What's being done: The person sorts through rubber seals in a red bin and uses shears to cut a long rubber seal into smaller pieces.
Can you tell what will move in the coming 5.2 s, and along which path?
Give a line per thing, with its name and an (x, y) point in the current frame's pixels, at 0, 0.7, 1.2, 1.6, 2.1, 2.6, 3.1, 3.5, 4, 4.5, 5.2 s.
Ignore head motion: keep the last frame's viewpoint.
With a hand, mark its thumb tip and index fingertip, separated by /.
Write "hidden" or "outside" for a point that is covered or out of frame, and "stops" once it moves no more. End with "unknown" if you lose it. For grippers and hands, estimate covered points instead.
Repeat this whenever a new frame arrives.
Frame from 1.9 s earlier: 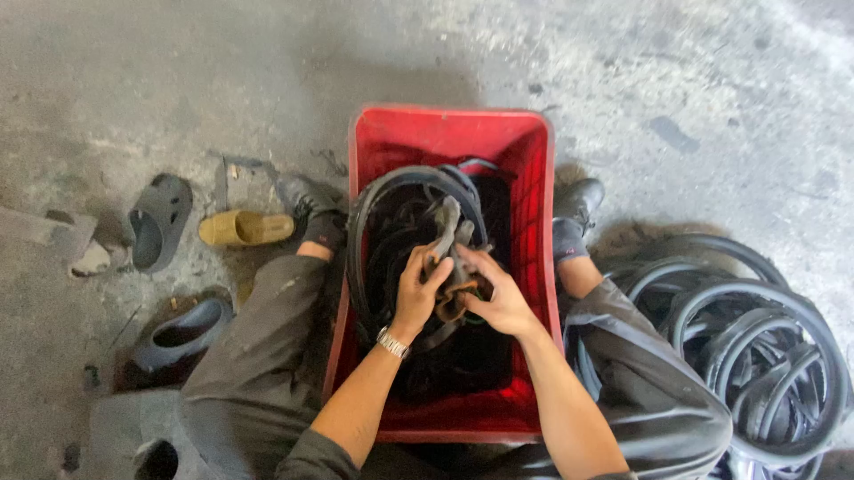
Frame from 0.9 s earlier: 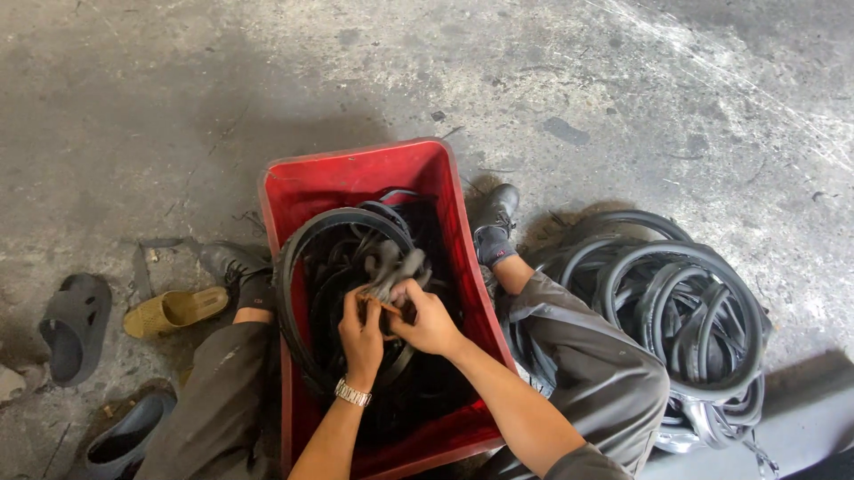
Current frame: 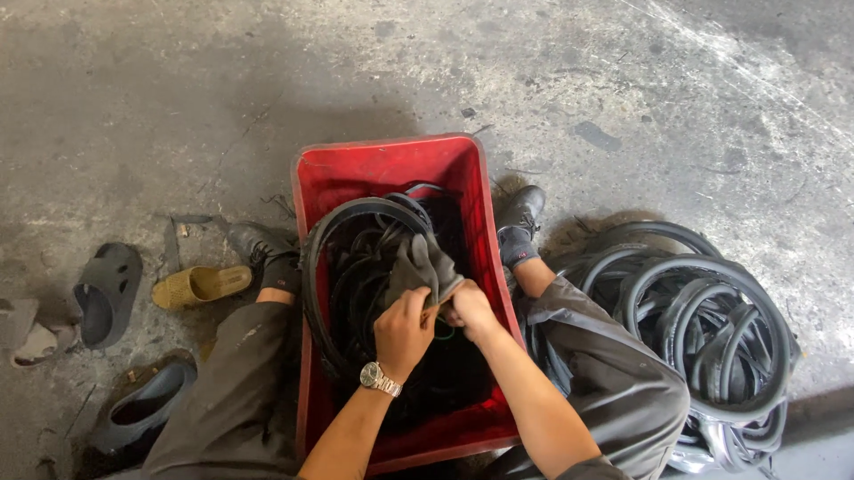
left hand: (437, 304)/(426, 291) (459, 321)/(443, 321) (446, 316)/(431, 324) (448, 317)/(431, 322) (459, 338)/(454, 333) (460, 340)/(438, 334) (472, 347)/(466, 341) (464, 318)/(461, 318) (410, 282)/(416, 275) (412, 276)/(416, 267) (404, 272)/(397, 293)
right hand: (448, 286)/(445, 295) (483, 273)/(461, 261) (427, 273)/(422, 252) (430, 274)/(429, 251) (427, 266)/(425, 234) (424, 273)/(434, 244) (432, 267)/(444, 250) (465, 250)/(466, 239) (421, 300)/(433, 307) (432, 286)/(440, 297) (431, 298)/(444, 295)

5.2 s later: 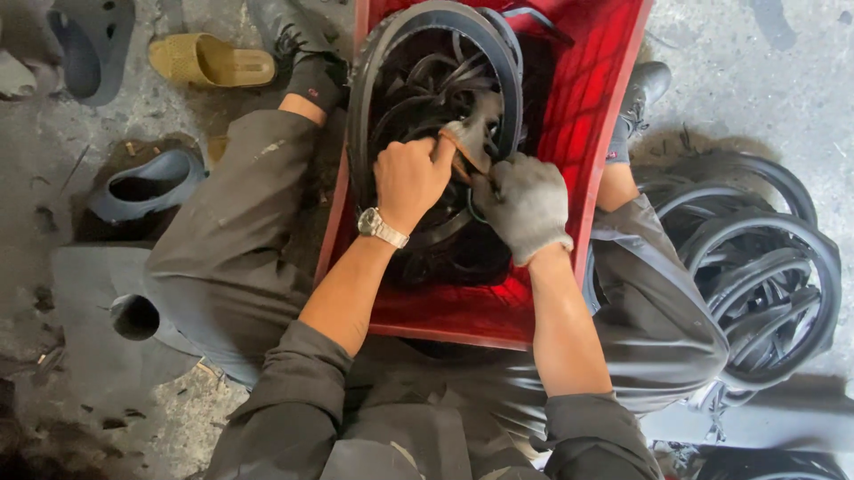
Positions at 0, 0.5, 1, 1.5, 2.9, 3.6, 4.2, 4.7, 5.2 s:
black rubber ring seal: (435, 120) (435, 120) (435, 120) (435, 120) (435, 120) (435, 120) (435, 120) (437, 105) (458, 127)
green-handled shears: (474, 200) (474, 200) (474, 200) (474, 200) (474, 200) (474, 200) (477, 150) (481, 147) (519, 190)
left hand: (454, 139)/(436, 161) (457, 148)/(457, 144) (455, 133)/(466, 116) (514, 176)/(520, 157) (435, 91)/(490, 80) (401, 99)/(477, 68) (400, 92)/(355, 74) (417, 105)/(402, 93) (419, 98)/(470, 91)
right hand: (478, 181)/(494, 183) (464, 196)/(486, 209) (454, 212)/(471, 221) (473, 203)/(472, 175) (428, 216)/(447, 217) (445, 226)/(440, 228) (476, 170)/(494, 167) (477, 168)/(501, 164) (509, 223)/(517, 206)

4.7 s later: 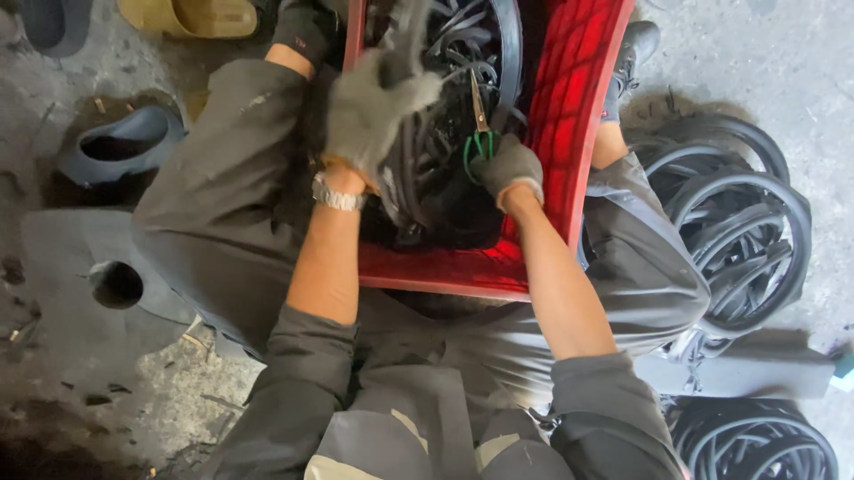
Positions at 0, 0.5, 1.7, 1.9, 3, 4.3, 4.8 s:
black rubber ring seal: (447, 80) (477, 108) (462, 85) (460, 82) (492, 137) (474, 153) (469, 154)
green-handled shears: (480, 128) (523, 177) (528, 244) (536, 242) (518, 246) (495, 242) (500, 239)
left hand: (423, 78)/(403, 63) (432, 71)/(486, 68) unknown
right hand: (474, 150)/(498, 148) (509, 210)/(517, 193) (530, 272)/(523, 256) (534, 272)/(526, 257) (511, 284)/(533, 263) (485, 275)/(510, 255) (494, 266)/(517, 246)

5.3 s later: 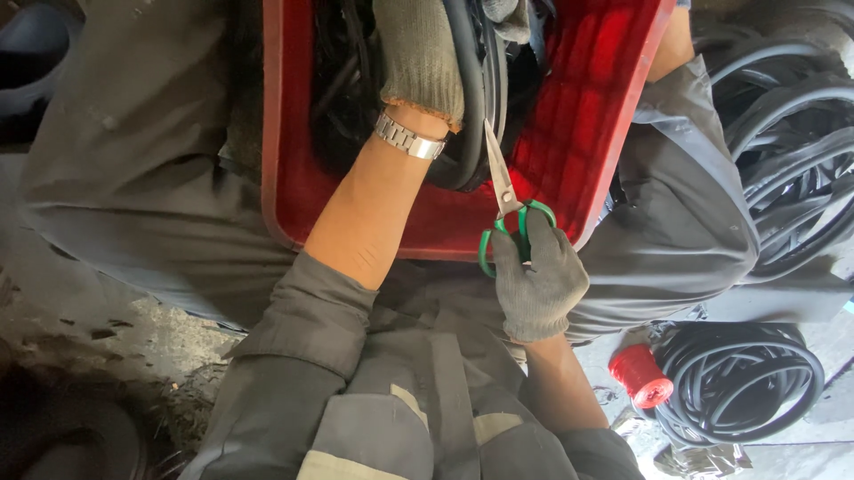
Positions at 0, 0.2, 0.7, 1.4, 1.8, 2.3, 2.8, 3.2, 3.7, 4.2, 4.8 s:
black rubber ring seal: (478, 73) (480, 74) (480, 76) (483, 77) (485, 77) (490, 78) (492, 79) (493, 77) (500, 75) (510, 78) (516, 77)
green-handled shears: (507, 200) (508, 198) (508, 193) (510, 188) (513, 183) (514, 182) (519, 177) (521, 173) (528, 152) (535, 132) (546, 104)
left hand: (441, 21)/(451, 37) (444, 24)/(453, 38) (447, 34)/(453, 45) (452, 34)/(464, 45) (456, 35)/(469, 48) (468, 33)/(482, 47) (480, 38)/(488, 49) (479, 19)/(504, 33) outside/(533, 29) (490, 14)/(538, 32) (491, 7)/(543, 29)
right hand: (500, 230)/(526, 211) (499, 227)/(523, 214) (492, 223)/(525, 212) (496, 218)/(528, 204) (500, 216)/(534, 199) (500, 215)/(532, 199) (505, 210)/(540, 193) (507, 206)/(542, 190) (514, 190)/(544, 182) (518, 172)/(554, 150) (531, 150)/(561, 139)

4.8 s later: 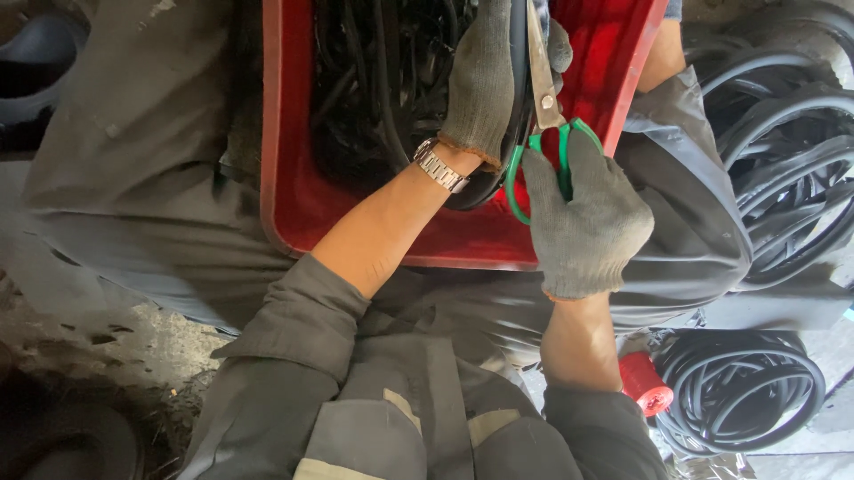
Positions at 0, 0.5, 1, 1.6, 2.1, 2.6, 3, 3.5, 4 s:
black rubber ring seal: (516, 80) (516, 74) (510, 60) (542, 51) (600, 42) (527, 53) (519, 64) (519, 69) (515, 70)
green-handled shears: (547, 105) (553, 78) (548, 103) (554, 193) (567, 229) (532, 198) (527, 194) (526, 181) (527, 179)
left hand: (494, 11)/(543, 33) (497, 23)/(547, 48) outside/(537, 9) outside outside outside outside outside/(515, 9) (485, 3)/(506, 21)
right hand: (533, 151)/(562, 140) (543, 131)/(572, 119) (546, 156)/(560, 131) (544, 233)/(569, 203) (547, 255)/(579, 231) (515, 226)/(544, 209) (508, 221)/(539, 208) (507, 210)/(538, 200) (508, 209)/(541, 194)

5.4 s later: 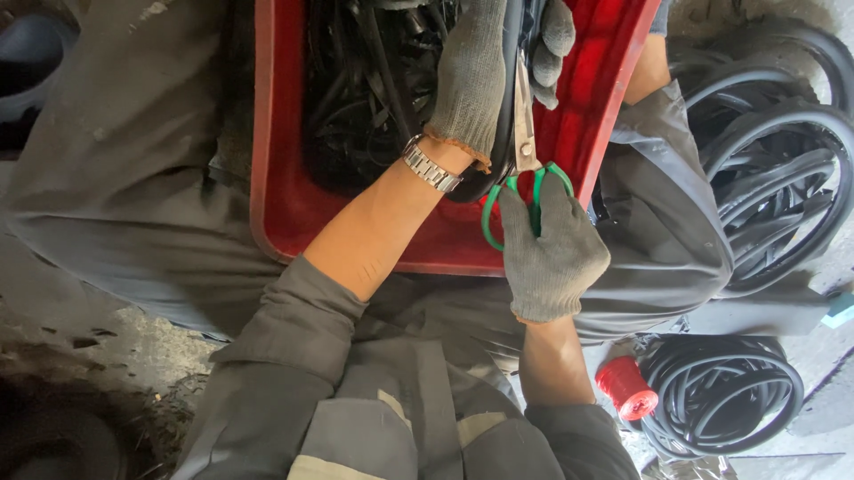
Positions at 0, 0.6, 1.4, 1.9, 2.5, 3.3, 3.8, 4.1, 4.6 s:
green-handled shears: (526, 152) (525, 159) (528, 140) (519, 164) (525, 152) (533, 164) (534, 158) (536, 149) (543, 138)
left hand: outside/(550, 7) outside/(544, 9) outside/(555, 28) outside/(553, 13) outside/(552, 22) outside/(569, 22) (511, 1)/(572, 27) stops
right hand: (507, 185)/(535, 185) (509, 196)/(543, 173) (503, 174)/(539, 167) (496, 195)/(530, 181) (503, 184)/(531, 182) (515, 197)/(540, 190) (515, 189)/(541, 191) (516, 182)/(542, 182) (523, 171)/(548, 174)

